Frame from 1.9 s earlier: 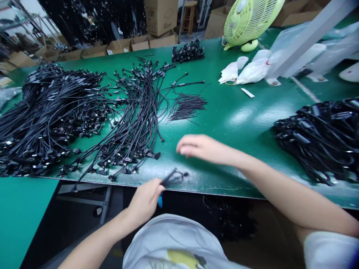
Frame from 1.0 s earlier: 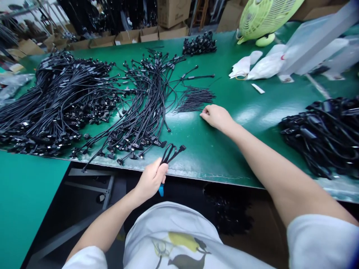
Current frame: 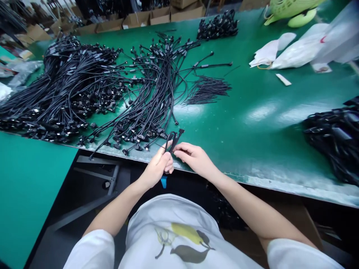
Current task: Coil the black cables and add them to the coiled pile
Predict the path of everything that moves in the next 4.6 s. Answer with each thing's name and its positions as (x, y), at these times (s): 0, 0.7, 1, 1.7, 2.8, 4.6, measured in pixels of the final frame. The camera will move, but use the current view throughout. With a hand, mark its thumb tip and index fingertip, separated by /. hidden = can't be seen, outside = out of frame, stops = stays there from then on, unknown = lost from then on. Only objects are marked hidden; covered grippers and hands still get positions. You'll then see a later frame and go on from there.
black cable: (171, 146) (171, 159) (173, 158) (167, 142) (169, 139) hidden
left hand: (171, 150)/(173, 142) (168, 162)/(178, 167) (172, 162)/(178, 156) (169, 158)/(173, 138) (166, 154)/(165, 140) (116, 126)/(117, 123)
right hand: (175, 152)/(172, 154) (172, 170)/(175, 171) (173, 173)/(167, 168) (172, 148)/(174, 154) (170, 148)/(173, 155) unknown

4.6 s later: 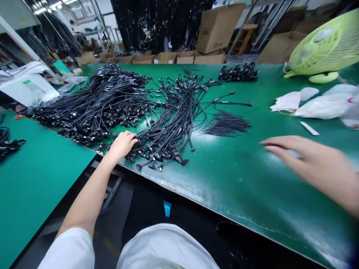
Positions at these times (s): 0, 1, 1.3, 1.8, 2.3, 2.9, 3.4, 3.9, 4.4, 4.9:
black cable: hidden (127, 72) (132, 13) (238, 80) (184, 177) (190, 161) (178, 176) (185, 177) (184, 195) (179, 207)
left hand: (136, 140)/(136, 137) (116, 131)/(122, 127) (123, 135)/(127, 123) (107, 124)/(114, 125) (180, 189)/(188, 191) (135, 155)/(143, 144) (178, 182)/(183, 182) (173, 168)/(181, 178) (180, 189)/(175, 202) (188, 232)/(195, 209)

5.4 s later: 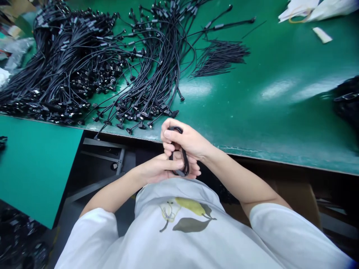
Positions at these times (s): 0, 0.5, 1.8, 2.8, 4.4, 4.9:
black cable: (179, 151) (178, 148) (178, 139) (178, 123) hidden hidden
left hand: (183, 164)/(194, 163) (181, 173)/(192, 161) (191, 159)/(184, 155) (180, 126)/(179, 140) unknown
right hand: (162, 133)/(166, 134) (164, 128)/(168, 132) (171, 118)/(172, 117) (177, 115)/(178, 106) (202, 123)/(189, 121) unknown

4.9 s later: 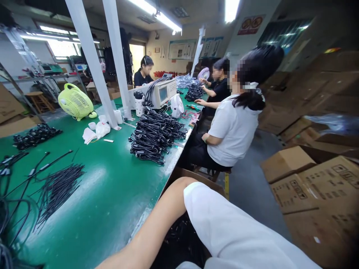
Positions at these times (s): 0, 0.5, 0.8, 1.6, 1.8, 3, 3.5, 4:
black twist tie: hidden hidden hidden (75, 190) (64, 256) hidden hidden hidden

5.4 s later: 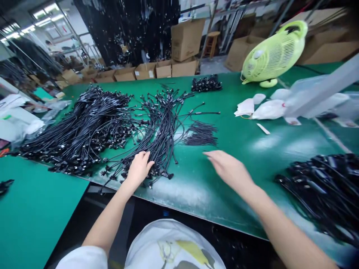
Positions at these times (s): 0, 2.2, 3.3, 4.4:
black cable: hidden (101, 172) (153, 174) (168, 184)
left hand: (151, 161)/(151, 154) (61, 184)/(65, 180) (148, 176)/(152, 183) (167, 188)/(165, 198)

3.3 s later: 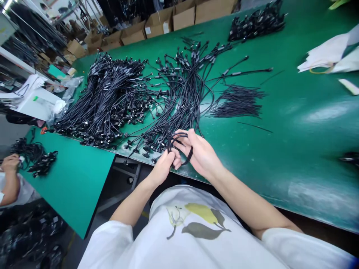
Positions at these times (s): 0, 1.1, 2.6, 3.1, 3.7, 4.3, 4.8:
black cable: (180, 148) (198, 157) hidden hidden (192, 153) (218, 150) outside
left hand: (175, 150)/(178, 157) (195, 161)/(192, 171) unknown
right hand: (186, 130)/(182, 139) (213, 135)/(208, 137) unknown

